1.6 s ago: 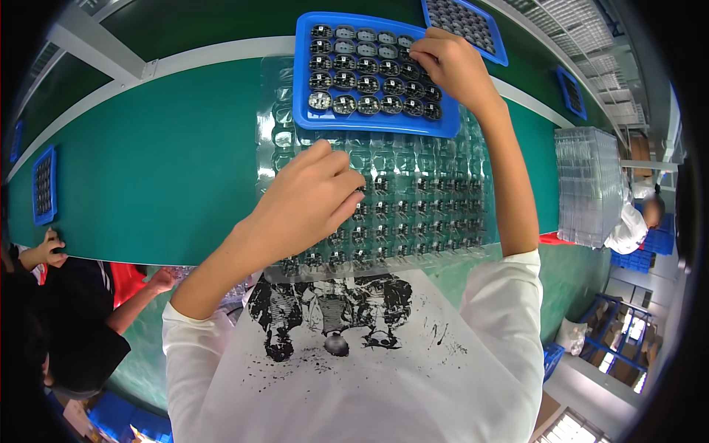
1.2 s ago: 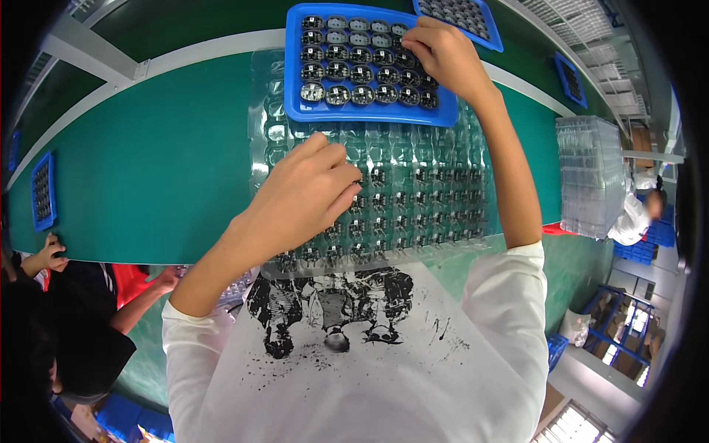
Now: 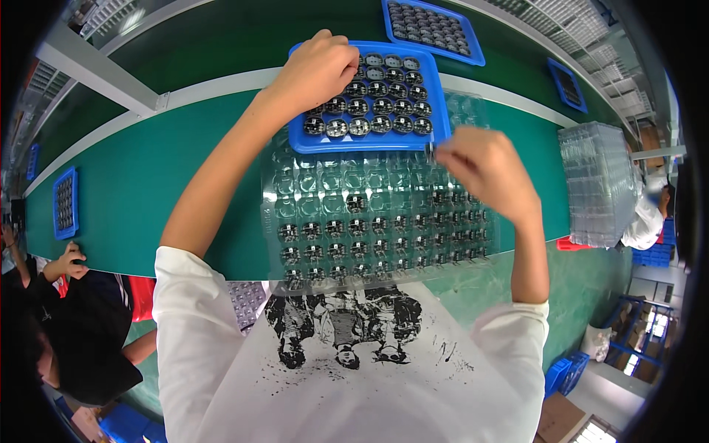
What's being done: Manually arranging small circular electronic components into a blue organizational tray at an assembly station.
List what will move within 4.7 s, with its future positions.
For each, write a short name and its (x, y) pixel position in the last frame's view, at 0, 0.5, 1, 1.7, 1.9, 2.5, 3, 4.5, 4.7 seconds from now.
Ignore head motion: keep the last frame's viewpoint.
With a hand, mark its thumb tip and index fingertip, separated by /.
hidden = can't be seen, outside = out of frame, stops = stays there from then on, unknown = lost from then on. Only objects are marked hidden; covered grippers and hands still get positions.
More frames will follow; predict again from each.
small round black component: (354, 204) (354, 204) (354, 204) (354, 204) (354, 204) (354, 204) (354, 204) (368, 200) (368, 200)
small round black component: (431, 148) (378, 71) (374, 73) (370, 75) (372, 71) (373, 80) hidden (377, 76) (377, 76)
small round black component: (439, 198) (439, 198) (439, 198) (439, 198) (439, 198) (439, 198) (440, 195) (411, 66) (411, 71)
left hand: (351, 68)/(347, 68) (356, 73)/(351, 73) (363, 80)/(359, 76) (355, 81)/(348, 79) (355, 78)/(350, 75) (317, 78)/(318, 72) (305, 222)/(304, 211) (355, 216)/(353, 212) (357, 215)/(354, 213)
right hand: (444, 160)/(443, 157) (385, 72)/(386, 68) (394, 77)/(391, 75) (382, 77)/(379, 73) (383, 79)/(381, 76) (376, 82)/(381, 75) (451, 210)/(451, 202) (423, 67)/(423, 66) (423, 69)/(423, 68)

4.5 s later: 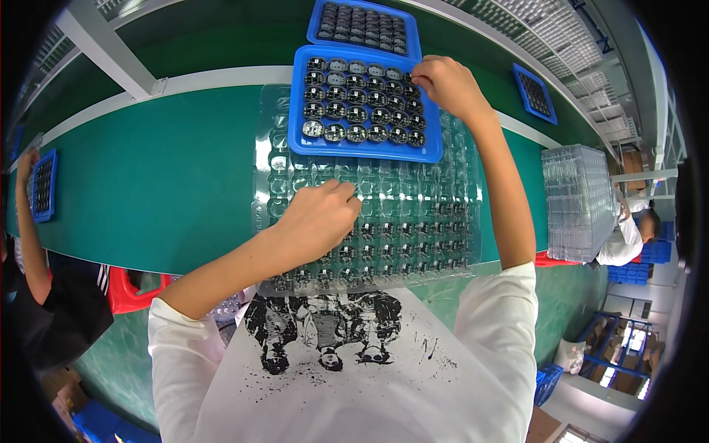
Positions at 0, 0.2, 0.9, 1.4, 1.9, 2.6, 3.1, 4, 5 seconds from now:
small round black component: (357, 204) (357, 204) (343, 111) (336, 62) (337, 66) hidden hidden hidden (342, 68)
small round black component: (409, 78) (408, 82) (413, 92) stops
small round black component: hidden hidden hidden (468, 223) (469, 209) (442, 105) (437, 103) (434, 105) (443, 104)
left hand: (340, 220)/(340, 216) (343, 218)/(340, 216) (339, 62)/(333, 59) (332, 57)/(326, 54) (333, 61)/(330, 58) (334, 76)/(329, 74) (328, 70)/(325, 68) (329, 66)/(325, 65) (339, 69)/(331, 67)
right hand: (419, 80)/(419, 78) (418, 82)/(418, 81) (487, 167)/(488, 161) (474, 223)/(476, 217) (478, 213)/(476, 209) (449, 113)/(447, 112) (442, 108)/(439, 108) (442, 109)/(439, 108) (450, 110)/(446, 110)

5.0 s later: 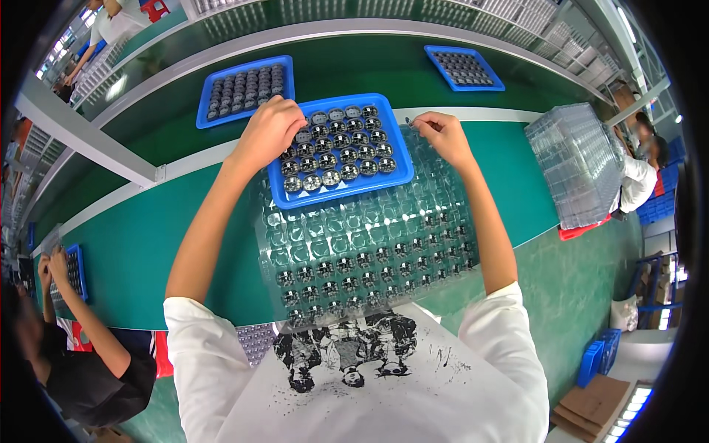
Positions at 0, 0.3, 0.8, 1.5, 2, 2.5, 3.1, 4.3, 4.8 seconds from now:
small round black component: (408, 122) (408, 121) (369, 100) (352, 111) stops
small round black component: hidden hidden hidden hidden (438, 217) (445, 195) (338, 112) (333, 116) (333, 116)
small round black component: hidden hidden hidden (428, 221) (428, 221) (428, 221) (428, 221) (428, 221) (353, 111)
left hand: (303, 123)/(296, 124) (302, 124)/(297, 124) (298, 117)/(295, 115) (226, 136)/(231, 130) (225, 137)/(231, 130) (225, 139)/(232, 131) (232, 139)/(239, 132) (229, 139)/(235, 131) (234, 138)/(241, 132)
right hand: (417, 125)/(415, 125) (417, 125)/(416, 125) (380, 102)/(378, 98) (363, 111)/(359, 109) (429, 159)/(426, 152) (456, 199)/(452, 197) (346, 112)/(345, 108) (441, 223)/(440, 217) (366, 108)/(363, 106)

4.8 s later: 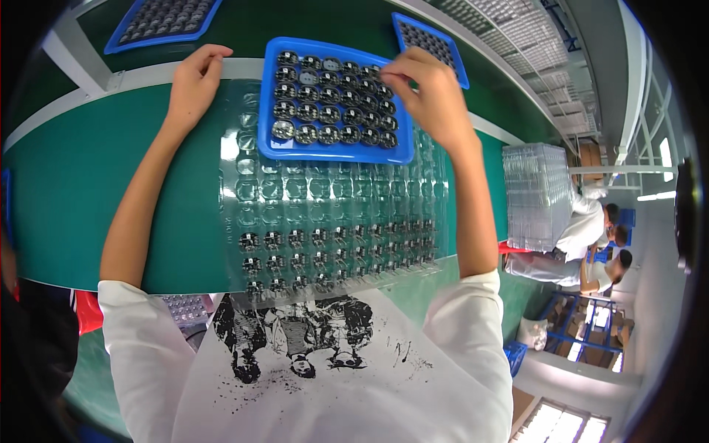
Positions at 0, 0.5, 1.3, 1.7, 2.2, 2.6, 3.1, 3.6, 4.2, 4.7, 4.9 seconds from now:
blue tray of gray round housings: (164, 17) (164, 17) (164, 17) (164, 17) (142, 22) (145, 16) (188, 24) (130, 148) (52, 164) stops
small round black component: (376, 73) (329, 65) hidden hidden (328, 67) stops
small round black component: (340, 234) (340, 234) (346, 229) (347, 238) (347, 234) (353, 232) (354, 227) (358, 209) (366, 182) (313, 79) (310, 77)
left hand: (218, 58)/(227, 53) (222, 58)/(230, 55) (215, 55)/(225, 52) (217, 63)/(220, 53) (159, 30)/(164, 37) (155, 26)/(159, 35) (161, 61)/(163, 73) (120, 219)/(129, 223) (57, 204)/(64, 203) (59, 209)/(73, 223) (79, 201)/(93, 214)
right hand: (390, 75)/(388, 72) (339, 65)/(340, 63) (351, 237)/(356, 225) (359, 250)/(365, 248) (361, 242)/(365, 239) (365, 240)/(370, 236) (368, 235)/(372, 232) (372, 214)/(373, 211) (381, 185)/(382, 181) (324, 78)/(325, 75) (319, 79)/(322, 78)

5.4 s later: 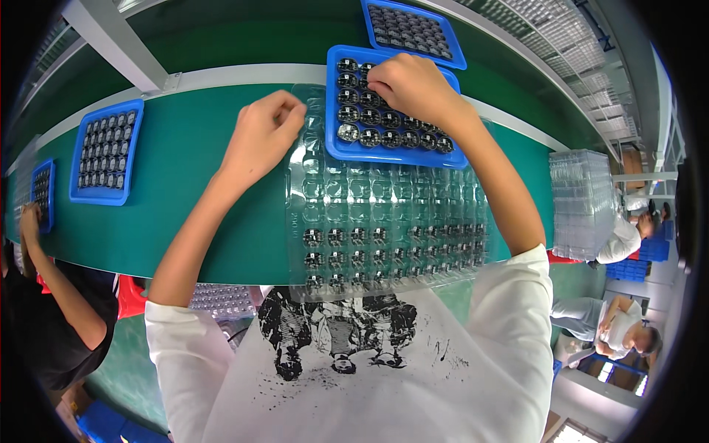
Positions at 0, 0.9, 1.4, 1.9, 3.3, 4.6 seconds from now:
small round black component: hidden hidden (473, 226) (479, 162) hidden hidden
left hand: (302, 109)/(296, 115) (302, 183)/(300, 176) (291, 245)/(292, 231) (304, 251)/(300, 247) (361, 157)/(367, 149) (401, 112)/(390, 68)
right hand: (374, 87)/(377, 87) (471, 184)/(472, 176) (482, 236)/(482, 229) (491, 173)/(490, 167) (499, 244)/(498, 232) (426, 97)/(433, 69)

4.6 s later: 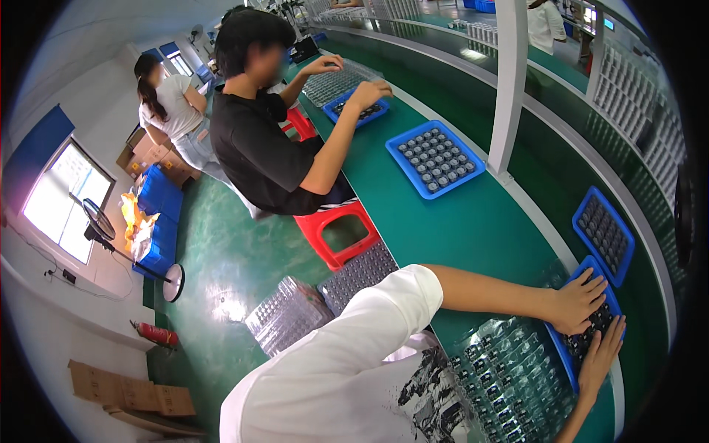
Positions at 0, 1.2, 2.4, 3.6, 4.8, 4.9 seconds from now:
right hand: (601, 333)/(620, 317) (587, 329)/(609, 308) (586, 330)/(607, 306) (570, 356)/(589, 349) (578, 378)/(596, 370) (579, 375)/(596, 368)

